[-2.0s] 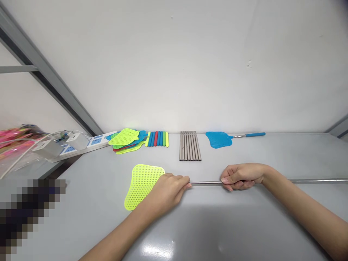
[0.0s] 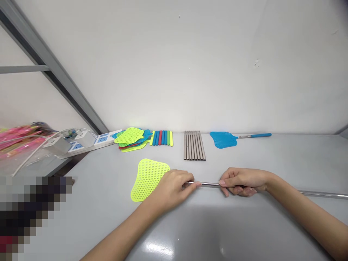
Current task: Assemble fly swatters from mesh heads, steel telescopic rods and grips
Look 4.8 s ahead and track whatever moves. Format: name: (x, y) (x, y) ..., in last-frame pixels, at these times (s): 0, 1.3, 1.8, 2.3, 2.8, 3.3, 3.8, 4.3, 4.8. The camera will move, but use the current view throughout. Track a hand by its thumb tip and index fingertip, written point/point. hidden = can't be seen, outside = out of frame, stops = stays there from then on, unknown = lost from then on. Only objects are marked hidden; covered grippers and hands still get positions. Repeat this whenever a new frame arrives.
neon green fly swatter with steel telescopic rod: (202, 184) (191, 181) (192, 182) (195, 184) (197, 184) (199, 184) (203, 185) (207, 184) (209, 183)
left hand: (199, 183)/(194, 189) (166, 154)/(162, 163) (168, 155)/(164, 164) (171, 157)/(167, 166) (172, 157)/(169, 166) (175, 159)/(171, 167) (179, 162)/(175, 168) (187, 167)/(181, 167) (188, 165)/(182, 166)
right hand: (222, 183)/(229, 197) (225, 183)/(233, 195) (226, 184)/(235, 196) stops

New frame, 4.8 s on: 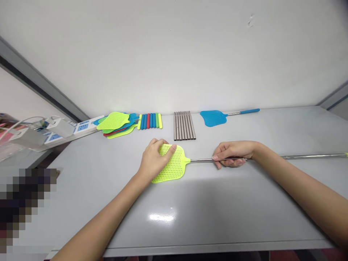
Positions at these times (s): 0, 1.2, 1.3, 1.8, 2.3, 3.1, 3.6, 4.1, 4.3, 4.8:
neon green fly swatter with steel telescopic rod: (196, 160) (202, 162) (203, 162) (203, 164) (204, 165) (199, 165) (192, 161) (182, 157) (171, 152) (175, 156)
left hand: (175, 146)/(170, 148) (182, 152)/(176, 150) (183, 152)/(176, 150) (184, 153)/(177, 152) (185, 154)/(179, 154) (177, 147)/(175, 153) (169, 142)/(167, 148) (158, 137)/(157, 143) (147, 132)/(145, 137) (154, 138)/(151, 145)
right hand: (214, 159)/(221, 169) (216, 162)/(223, 170) (216, 162)/(223, 170) (215, 163)/(225, 169) (213, 165)/(225, 170) (206, 165)/(214, 174) (207, 160)/(204, 170) (209, 158)/(206, 167) (212, 155)/(211, 163) (214, 157)/(219, 165)

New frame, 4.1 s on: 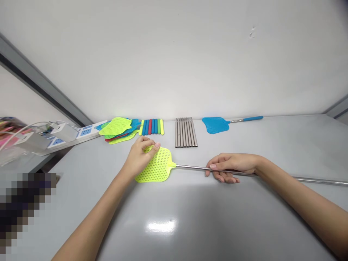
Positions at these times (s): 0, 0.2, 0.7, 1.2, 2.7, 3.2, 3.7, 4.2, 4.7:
neon green fly swatter with steel telescopic rod: (183, 166) (172, 160) (177, 164) (179, 166) (185, 169) stops
left hand: (159, 144)/(158, 150) (149, 139)/(147, 143) (156, 144)/(152, 152) (158, 146)/(155, 155) (164, 150)/(160, 157) stops
right hand: (211, 168)/(208, 177) (215, 164)/(214, 173) (217, 166)/(222, 175) (219, 166)/(223, 175) (219, 168)/(223, 177) (218, 167)/(222, 176) (219, 167)/(222, 176) (218, 166)/(222, 176) (220, 170)/(220, 177)

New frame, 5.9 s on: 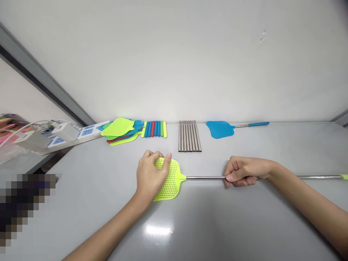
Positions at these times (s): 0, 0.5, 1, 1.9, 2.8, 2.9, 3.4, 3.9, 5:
right hand: (227, 181)/(228, 189) (226, 181)/(227, 189) (226, 182)/(226, 189) (225, 184)/(224, 190) (233, 173)/(238, 183) (231, 173)/(236, 184) (230, 177)/(235, 186) (227, 180)/(233, 189) (223, 184)/(229, 194)

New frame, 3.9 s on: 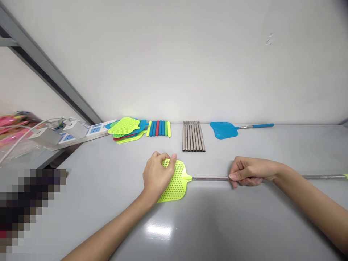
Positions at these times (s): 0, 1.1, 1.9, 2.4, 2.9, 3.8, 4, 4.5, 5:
right hand: (231, 179)/(236, 188) (226, 183)/(232, 193) (224, 185)/(230, 195) (222, 183)/(229, 195) (223, 182)/(226, 194) (222, 179)/(225, 192) stops

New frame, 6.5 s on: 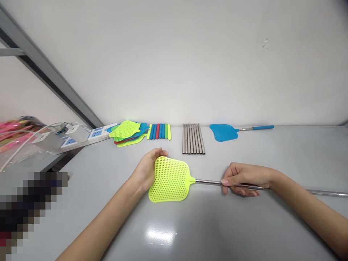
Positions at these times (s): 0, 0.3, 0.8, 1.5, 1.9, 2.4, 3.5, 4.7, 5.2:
left hand: (165, 150)/(167, 155) (175, 159)/(177, 162) (172, 151)/(175, 156) (170, 150)/(174, 156) (176, 157)/(178, 160) (179, 159)/(175, 163) (183, 161)/(180, 167) stops

